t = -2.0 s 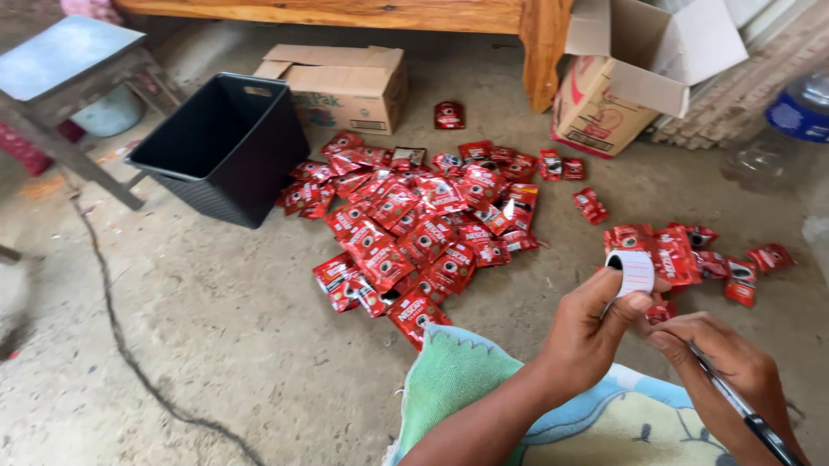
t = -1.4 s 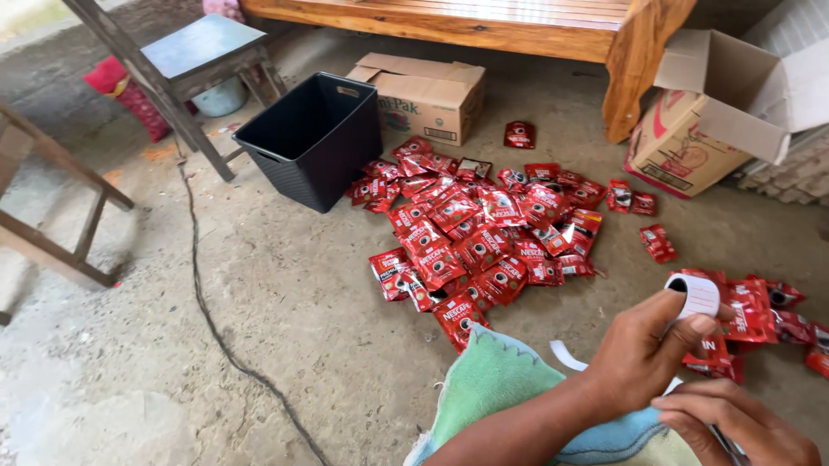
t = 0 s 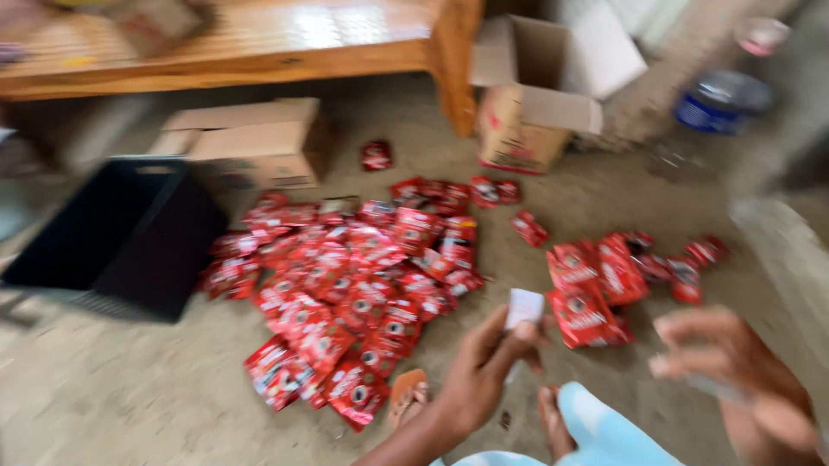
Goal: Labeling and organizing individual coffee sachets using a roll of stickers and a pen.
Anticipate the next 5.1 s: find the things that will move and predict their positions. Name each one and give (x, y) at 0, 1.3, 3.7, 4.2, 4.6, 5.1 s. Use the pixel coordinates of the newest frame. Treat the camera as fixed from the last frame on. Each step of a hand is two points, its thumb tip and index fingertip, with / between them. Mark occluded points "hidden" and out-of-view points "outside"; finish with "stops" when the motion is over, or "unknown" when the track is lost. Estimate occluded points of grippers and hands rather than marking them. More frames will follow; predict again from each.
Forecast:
roll of white stickers: (523, 309) (443, 316) hidden hidden hidden (402, 341)
marker pen with black cap: (715, 387) (651, 343) (514, 267) (511, 252) (507, 237) (513, 337)
red Great Taste Premium coffee sachet: (528, 228) (528, 228) (528, 228) (528, 228) (513, 231) (506, 391)
left hand: (530, 334)/(545, 331) (437, 331)/(456, 321) unknown
right hand: (763, 395)/(668, 374) (627, 345)/(630, 348) (532, 272)/(527, 252) (532, 258)/(528, 234) (516, 240)/(519, 226) (527, 339)/(510, 323)

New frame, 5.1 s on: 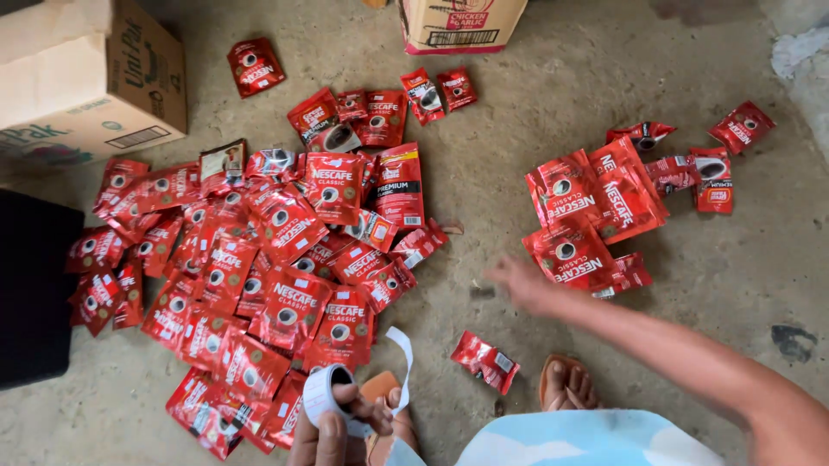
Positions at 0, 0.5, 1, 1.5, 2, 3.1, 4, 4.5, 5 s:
roll of white stickers: (328, 395) outside outside outside outside outside outside outside outside
marker pen with black cap: (487, 293) (475, 364) outside outside outside outside outside outside outside
red Great Taste Premium coffee sachet: (484, 361) (480, 334) outside outside outside outside outside outside outside
left hand: (330, 420)/(349, 392) outside outside outside outside outside outside outside outside
right hand: (505, 292)/(482, 275) (506, 357)/(472, 324) outside outside outside outside outside outside outside

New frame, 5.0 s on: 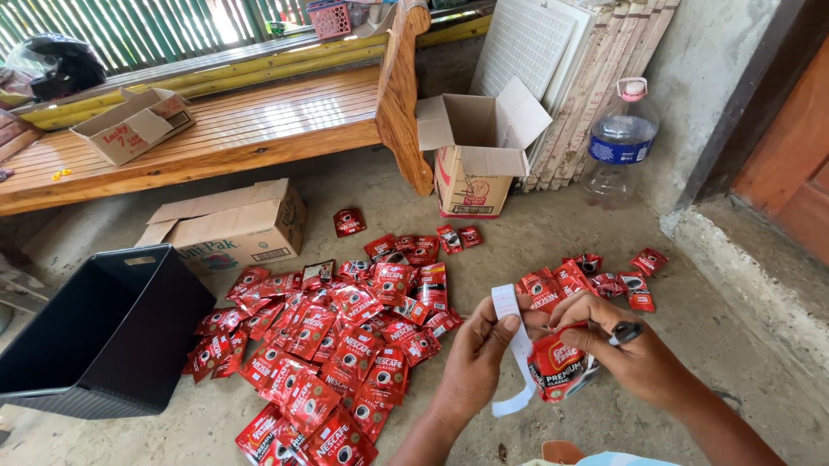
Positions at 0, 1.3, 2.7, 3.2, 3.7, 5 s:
marker pen with black cap: (618, 337) (692, 361) (576, 348) (580, 350) (583, 346) (589, 351)
red Great Taste Premium coffee sachet: (561, 362) (587, 366) (545, 387) (543, 388) (543, 389) (541, 400)
right hand: (563, 339)/(562, 334) (602, 349)/(604, 347) (540, 355)/(536, 356) (535, 357)/(533, 357) (537, 355)/(534, 353) (535, 361)/(532, 360)

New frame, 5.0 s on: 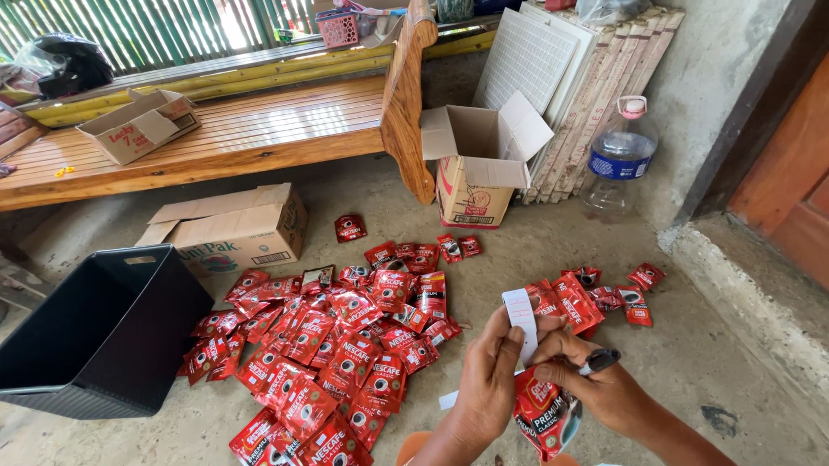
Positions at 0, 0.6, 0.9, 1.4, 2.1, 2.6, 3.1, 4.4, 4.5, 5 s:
roll of white stickers: (518, 309) (521, 311) (520, 311) (519, 311) (519, 312) (520, 312) (502, 298) (546, 323) (545, 324) (527, 315)
marker pen with black cap: (595, 364) (600, 360) (605, 363) (606, 363) (607, 369) (604, 363) (607, 352) (651, 332) (645, 330) (581, 397)
red Great Taste Premium coffee sachet: (545, 412) (548, 410) (549, 413) (549, 411) (548, 417) (548, 413) (548, 388) (590, 371) (588, 371) (569, 357)
left hand: (518, 325)/(540, 312) (527, 332)/(542, 308) (522, 329)/(540, 312) (521, 328)/(538, 308) (515, 325)/(540, 312) (513, 327)/(536, 305) (513, 321)/(510, 293) (553, 339)/(565, 326) (552, 340)/(564, 330) (541, 328)/(552, 316)
right hand: (540, 372)/(537, 371) (544, 370)/(541, 366) (546, 375)/(541, 372) (546, 373)/(542, 370) (545, 379)/(539, 374) (545, 375)/(539, 371) (553, 354)/(557, 353) (588, 329)/(587, 328) (585, 328)/(583, 327) (582, 343)/(568, 313)

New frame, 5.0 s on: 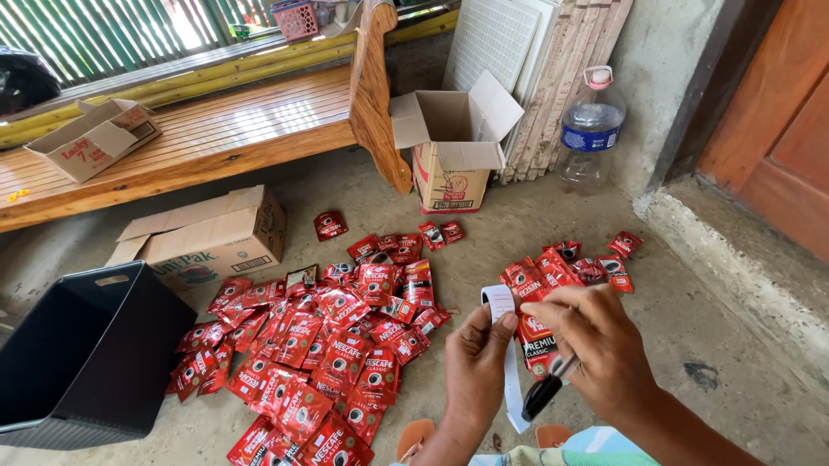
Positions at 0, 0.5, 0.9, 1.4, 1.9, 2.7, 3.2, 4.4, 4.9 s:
roll of white stickers: (497, 306) (505, 306) (500, 303) (502, 301) (505, 307) (495, 305) (506, 309) (519, 319) (512, 311)
marker pen with black cap: (552, 383) (554, 371) (529, 385) (514, 376) (562, 363) (549, 375) (540, 377) (592, 320) (571, 334)
red Great Taste Premium coffee sachet: (540, 343) (543, 352) (530, 345) (532, 344) (533, 343) (536, 329) (544, 329) (555, 358) (557, 360)
left hand: (512, 317)/(522, 304) (521, 325)/(532, 316) (517, 325)/(522, 316) (512, 338)/(520, 307) (520, 327)/(520, 323) (512, 328)/(516, 318) (518, 336)/(523, 323) (528, 345)/(541, 330) (525, 336)/(537, 323)
right hand: (550, 330)/(533, 301) (542, 330)/(526, 311) (532, 335)/(519, 313) (525, 334)/(526, 320) (544, 335)/(543, 323) (561, 331)/(560, 312) (563, 340)/(556, 317) (553, 341)/(557, 320) (545, 338)/(562, 329)

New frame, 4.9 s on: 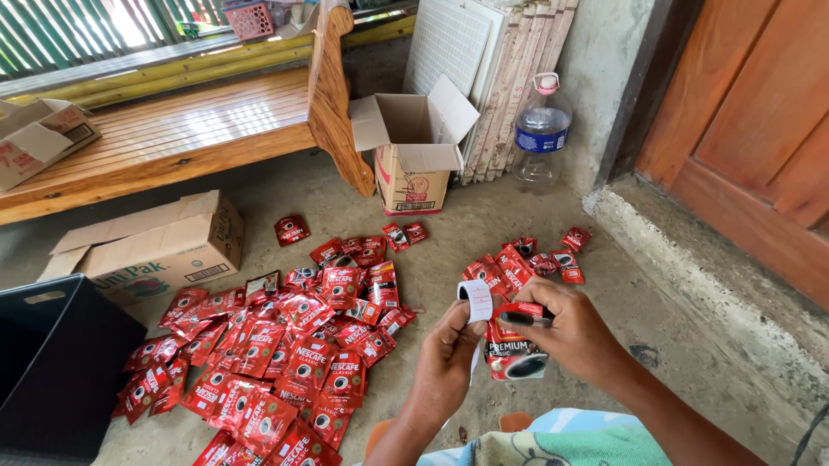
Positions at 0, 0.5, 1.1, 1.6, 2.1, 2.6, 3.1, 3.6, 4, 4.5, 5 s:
roll of white stickers: (474, 300) (461, 301) (402, 296) (424, 310) (430, 324) (439, 334) (437, 336) stops
marker pen with black cap: (528, 320) (512, 307) (491, 297) (508, 291) (511, 314) (497, 325) (503, 308) (495, 309) (499, 305) (486, 324) (489, 320)
red Great Taste Premium coffee sachet: (517, 344) (503, 342) (491, 331) (504, 339) (494, 358) (487, 363) (484, 361) (483, 360) (483, 366) stops
left hand: (486, 323)/(497, 310) (472, 322)/(480, 308) (416, 310)/(414, 285) (432, 314)/(443, 303) (440, 331)/(447, 317) (452, 341)/(461, 328) (460, 340)/(463, 339) (463, 337)/(460, 337) (462, 345)/(459, 348) stops
right hand: (505, 325)/(521, 315) (493, 323)/(499, 314) (477, 309)/(483, 298) (489, 309)/(503, 308) (489, 337)/(486, 327) (478, 345)/(488, 339) (483, 337)/(482, 332) (483, 337)/(486, 334) (484, 336)/(478, 331) (473, 347)/(477, 338) (476, 345)/(472, 331)

